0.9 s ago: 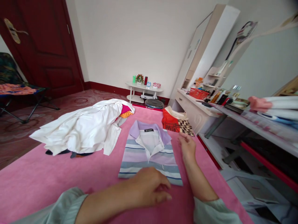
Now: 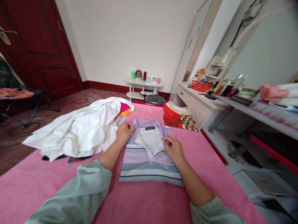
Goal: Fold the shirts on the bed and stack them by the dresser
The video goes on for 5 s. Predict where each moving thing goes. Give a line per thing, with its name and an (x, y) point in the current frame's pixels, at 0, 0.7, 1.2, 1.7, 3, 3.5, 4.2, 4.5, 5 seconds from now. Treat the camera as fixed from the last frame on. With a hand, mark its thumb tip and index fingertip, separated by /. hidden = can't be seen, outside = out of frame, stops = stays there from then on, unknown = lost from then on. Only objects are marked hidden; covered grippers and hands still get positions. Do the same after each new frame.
left hand: (136, 127)/(132, 127) (149, 145)/(151, 143) (149, 141)/(148, 139) (152, 139)/(146, 145) (152, 140)/(153, 134) (153, 145)/(156, 140) stops
right hand: (166, 143)/(161, 140) (162, 148)/(157, 142) (161, 150)/(156, 143) (156, 150)/(153, 150) (164, 140)/(162, 133) (163, 130)/(163, 127) (161, 129)/(157, 122) (166, 124)/(164, 123) (156, 137)/(154, 131)

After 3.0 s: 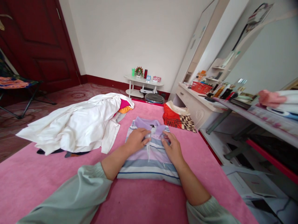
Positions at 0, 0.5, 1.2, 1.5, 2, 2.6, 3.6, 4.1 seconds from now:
lilac and grey striped polo shirt: (150, 151) (151, 151) (150, 151) (151, 151) (150, 152) (150, 151) (152, 139) (169, 135)
left hand: (151, 138)/(153, 133) (153, 144)/(155, 139) (152, 143)/(157, 135) (152, 144)/(156, 136) (152, 144)/(156, 137) (129, 134)/(125, 133) (161, 172)/(167, 172) (140, 134)/(143, 135)
right hand: (164, 139)/(162, 132) (162, 129)/(163, 126) (160, 129)/(157, 121) (165, 123)/(164, 122) (155, 136)/(153, 129) (172, 144)/(177, 149) (147, 145)/(152, 142) (171, 126)/(171, 129)

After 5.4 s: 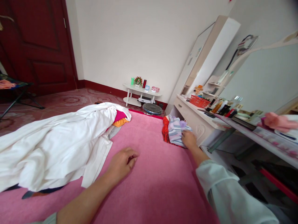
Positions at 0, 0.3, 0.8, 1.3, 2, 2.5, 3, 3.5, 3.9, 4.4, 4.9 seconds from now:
lilac and grey striped polo shirt: (177, 130) (179, 130) (177, 132) (179, 133) (182, 133) (185, 141) stops
left hand: (134, 159)/(138, 158) (134, 159)/(138, 159) (134, 159)/(138, 159) (134, 159)/(139, 159) (134, 159)/(138, 158) (135, 163)/(140, 159) (136, 176)/(140, 164) (133, 173)/(138, 167) (133, 173)/(139, 167) (133, 172)/(138, 167) (78, 138)/(72, 123)
right hand: (183, 134)/(180, 133) (164, 133)/(163, 128) (191, 136)/(197, 138) (196, 138)/(200, 139) (172, 139)/(175, 134) (166, 159)/(172, 152) (165, 166)/(171, 157) stops

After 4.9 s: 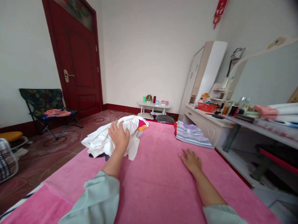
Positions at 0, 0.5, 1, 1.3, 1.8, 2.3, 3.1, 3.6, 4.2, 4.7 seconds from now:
white T-shirt with blue print: (112, 136) (116, 136) (117, 137) (118, 135) (150, 148) (165, 152) (161, 150) (160, 149) (163, 141) (165, 142)
left hand: (127, 130)/(124, 123) (110, 133)/(102, 130) (110, 131)/(107, 132) (115, 124)/(113, 124) (181, 175)/(184, 175) (150, 149)/(149, 143) (142, 145)/(140, 146) (140, 142)/(139, 143) (165, 156)/(164, 149) (140, 134)/(142, 135)

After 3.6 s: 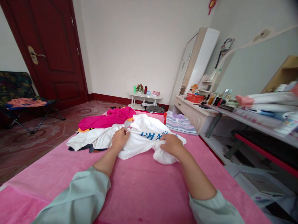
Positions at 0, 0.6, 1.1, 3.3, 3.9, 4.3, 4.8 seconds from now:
white T-shirt with blue print: (148, 138) (151, 131) (154, 132) (168, 135) (146, 146) (144, 149) (163, 149)
left hand: (129, 132)/(128, 133) (153, 144)/(152, 137) (128, 123)/(130, 124) (128, 122)/(130, 122) unknown
right hand: (165, 145)/(162, 142) (165, 136)/(171, 126) (189, 130)/(187, 131) (210, 116)/(208, 119) (157, 138)/(156, 127) (156, 137)/(156, 139) (196, 121)/(196, 124)

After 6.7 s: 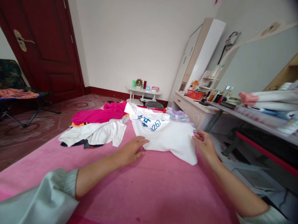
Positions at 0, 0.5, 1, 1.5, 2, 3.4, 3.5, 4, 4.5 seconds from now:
white T-shirt with blue print: (161, 133) (161, 130) (148, 128) (140, 144) (141, 138) (147, 162) (148, 163) (142, 163) (146, 154)
left hand: (143, 152)/(150, 141) (158, 151)/(166, 150) (116, 108)/(119, 106) (100, 165)/(109, 161) (99, 150)/(111, 144) (85, 168)/(85, 176) (83, 178)/(89, 183) (127, 173)/(130, 171) (152, 136)/(151, 129)
right hand: (191, 136)/(193, 132) (196, 149)/(191, 148) (193, 152)/(189, 147) (177, 171)/(173, 168) (172, 150)/(171, 155) (217, 171)/(211, 173) (212, 179)/(208, 186) (190, 158)/(193, 165) (177, 138)/(176, 138)

